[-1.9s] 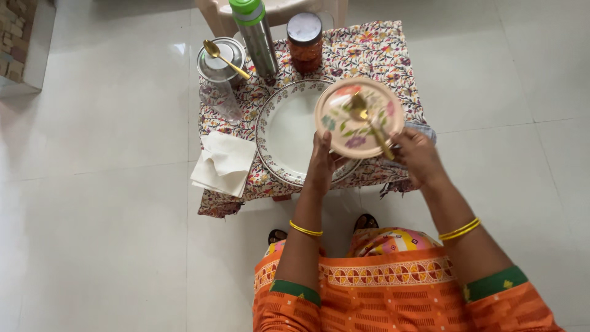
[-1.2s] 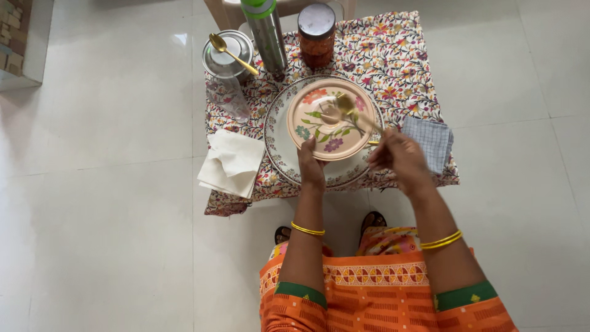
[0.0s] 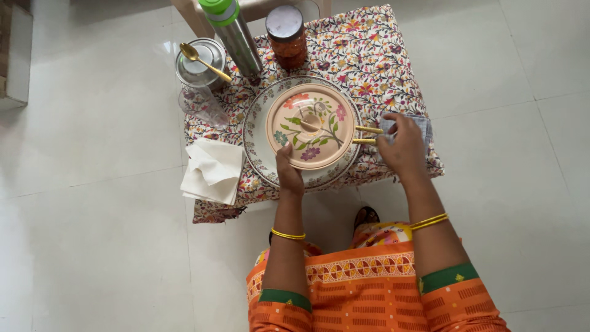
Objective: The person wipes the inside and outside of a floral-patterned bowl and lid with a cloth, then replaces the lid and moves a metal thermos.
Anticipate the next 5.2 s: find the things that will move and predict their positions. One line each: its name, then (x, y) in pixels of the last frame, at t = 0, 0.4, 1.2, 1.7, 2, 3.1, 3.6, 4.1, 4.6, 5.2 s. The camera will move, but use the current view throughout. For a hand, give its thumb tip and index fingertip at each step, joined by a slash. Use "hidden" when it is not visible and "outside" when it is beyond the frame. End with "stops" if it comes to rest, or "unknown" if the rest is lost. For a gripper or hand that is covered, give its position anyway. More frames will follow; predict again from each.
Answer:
peach bowl with floral lid: (310, 125) (318, 132) (325, 183) (382, 225) (356, 182) (379, 207) (397, 215) (380, 207) (357, 192) (382, 203)
blue-grey checked cloth: (410, 132) (402, 142) (312, 285) (411, 279) (423, 281) (382, 242) (404, 249) (411, 248) (418, 201) (441, 194)
left hand: (285, 145)/(293, 137) (290, 151)/(300, 140) (279, 203)/(293, 180) (337, 225)/(352, 195) (314, 202)/(324, 180) (334, 212)/(351, 188) (354, 226)/(359, 189) (335, 223)/(349, 189) (319, 214)/(329, 193) (338, 208)/(352, 199)
right hand: (381, 137)/(386, 118) (382, 160)/(393, 150) (313, 244)/(291, 221) (370, 235)/(361, 205) (362, 244)/(362, 212) (350, 239)/(344, 206) (360, 236)/(369, 197) (364, 236)/(381, 189) (404, 190)/(403, 171) (416, 187)/(404, 183)

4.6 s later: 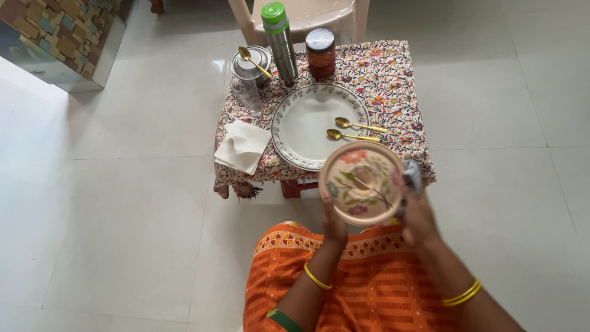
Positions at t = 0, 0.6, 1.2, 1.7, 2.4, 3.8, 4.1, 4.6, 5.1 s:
peach bowl with floral lid: (362, 184) (384, 195) (365, 178) (371, 203) (375, 208) (363, 186) (367, 186) (388, 196) (392, 201)
blue-grey checked cloth: (411, 181) (430, 176) (401, 203) (414, 177) (416, 178) (396, 180) (369, 193) (388, 194) (394, 195)
left hand: (326, 195)/(338, 183) (343, 190)/(357, 189) (334, 189)/(346, 193) (340, 191)/(345, 203) (342, 191)/(350, 200) (324, 187)/(344, 181) (330, 188)/(355, 188) (356, 205)/(372, 205) (370, 205)/(371, 213)
right hand: (405, 186)/(407, 173) (416, 185)/(407, 183) (386, 199)/(377, 198) (402, 186)/(395, 188) (403, 191)/(396, 197) (385, 191)/(407, 157) (350, 217)/(356, 181) (358, 213)/(368, 187) (373, 205)/(387, 186)

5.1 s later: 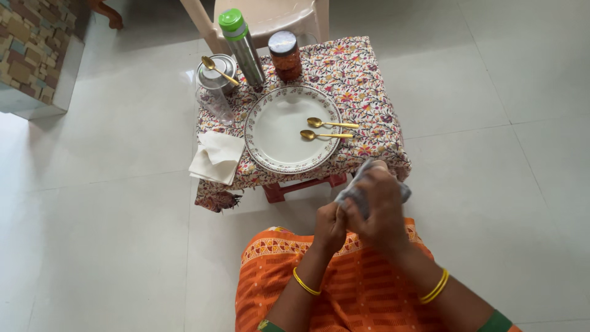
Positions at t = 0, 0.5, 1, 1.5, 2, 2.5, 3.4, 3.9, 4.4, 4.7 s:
peach bowl with floral lid: (369, 196) (356, 189) (374, 197) (364, 196) (341, 180) (364, 189) (353, 185) (361, 189) (345, 186) (336, 181)
blue-grey checked cloth: (367, 190) (379, 179) (390, 173) (363, 182) (347, 186) (342, 194) (342, 185) (350, 188) (364, 178) (334, 191)
left hand: (348, 202)/(351, 209) (317, 196)/(339, 195) (343, 202)/(358, 197) (335, 202)/(349, 197) (306, 195)/(328, 194) (345, 205)/(348, 189) (326, 196)/(344, 198) (335, 202)/(346, 201) (308, 196)/(328, 195) (295, 192)/(314, 181)
right hand: (349, 202)/(360, 182) (378, 180)/(386, 161) (386, 174)/(387, 156) (361, 189)/(360, 167) (335, 215)/(341, 175) (328, 223)/(322, 197) (342, 210)/(330, 193) (335, 219)/(328, 197) (362, 188)/(370, 157) (331, 222)/(316, 201)

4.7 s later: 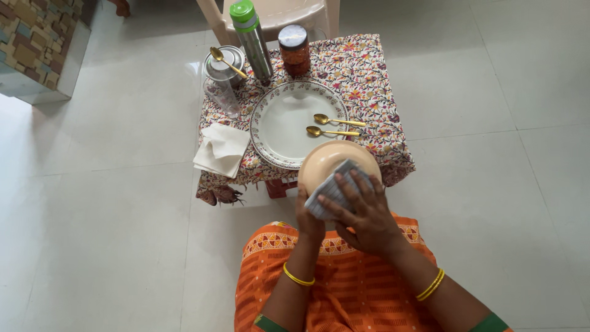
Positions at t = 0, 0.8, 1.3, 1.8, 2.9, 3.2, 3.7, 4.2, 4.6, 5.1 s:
peach bowl with floral lid: (339, 179) (355, 190) (366, 194) (368, 189) (339, 175) (359, 184) (370, 194) (365, 189) (333, 172) (356, 183)
blue-grey checked cloth: (337, 189) (383, 167) (397, 163) (344, 179) (347, 195) (387, 166) (370, 178) (373, 174) (347, 191) (355, 192)
left hand: (297, 189)/(317, 179) (315, 180)/(329, 185) (334, 192)/(345, 191) (327, 193)/(339, 183) (302, 192)/(317, 179) (328, 197)/(330, 173) (343, 196)/(340, 172) (331, 200)/(335, 175) (300, 192)/(315, 179) (314, 195)/(332, 183)
right hand: (334, 219)/(320, 198) (372, 187)/(379, 170) (395, 178)/(401, 155) (339, 209)/(343, 184) (331, 218)/(326, 189) (379, 179)/(389, 153) (363, 193)/(371, 174) (362, 193)/(369, 171) (338, 216)/(330, 196) (335, 217)/(332, 192)

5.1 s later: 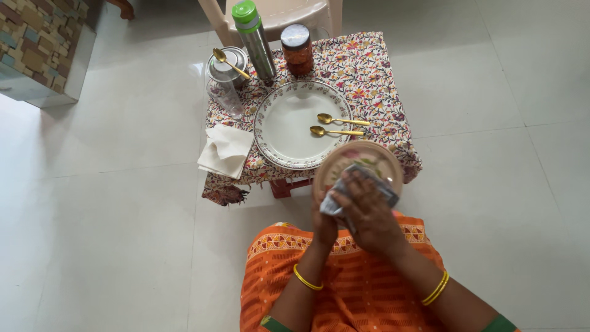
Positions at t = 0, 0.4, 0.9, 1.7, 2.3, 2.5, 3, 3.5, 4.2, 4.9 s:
peach bowl with floral lid: (359, 182) (357, 184) (369, 193) (355, 182) (361, 183) (363, 185) (360, 182) (389, 202) (345, 175) (354, 184)
blue-grey checked cloth: (357, 191) (381, 168) (368, 172) (380, 168) (361, 180) (355, 192) (364, 181) (368, 186) (377, 175) (385, 168)
left hand: (316, 193)/(334, 182) (326, 194)/(336, 181) (337, 195)/(342, 174) (322, 191)/(335, 177) (326, 191)/(341, 191) (321, 197)/(333, 184) (325, 189)/(339, 187) (356, 199)/(362, 187) (314, 194)/(324, 183) (322, 185)/(333, 177)
right hand: (338, 216)/(334, 191) (376, 183)/(379, 155) (364, 186)/(365, 157) (372, 181)/(382, 152) (363, 192)/(362, 160) (349, 208)/(346, 172) (367, 185)/(368, 156) (375, 180)/(375, 154) (383, 173)/(376, 164) (387, 170)/(382, 168)

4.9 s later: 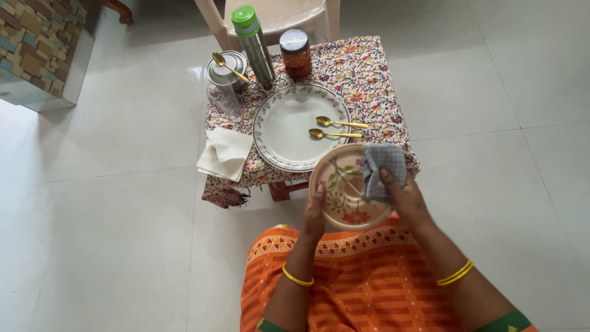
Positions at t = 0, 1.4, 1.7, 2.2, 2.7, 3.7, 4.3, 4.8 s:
peach bowl with floral lid: (352, 187) (355, 184) (362, 183) (356, 184) (349, 190) (357, 188) (349, 191) (344, 210)
blue-grey checked cloth: (383, 171) (350, 187) (365, 190) (358, 189) (347, 179) (356, 192) (337, 180) (326, 175)
left hand: (321, 188)/(331, 180) (321, 190)/(334, 178) (323, 190)/(335, 179) (393, 222)/(376, 172) (372, 201)/(367, 167) (374, 209)/(379, 181) (354, 196)/(355, 170) (332, 183)/(324, 160)
right hand: (385, 173)/(380, 170) (348, 204)/(337, 177) (386, 179)/(368, 176) (386, 173)/(365, 171) (375, 178)/(367, 164) (390, 178)/(376, 173) (377, 181)/(367, 176) (354, 205)/(351, 179)

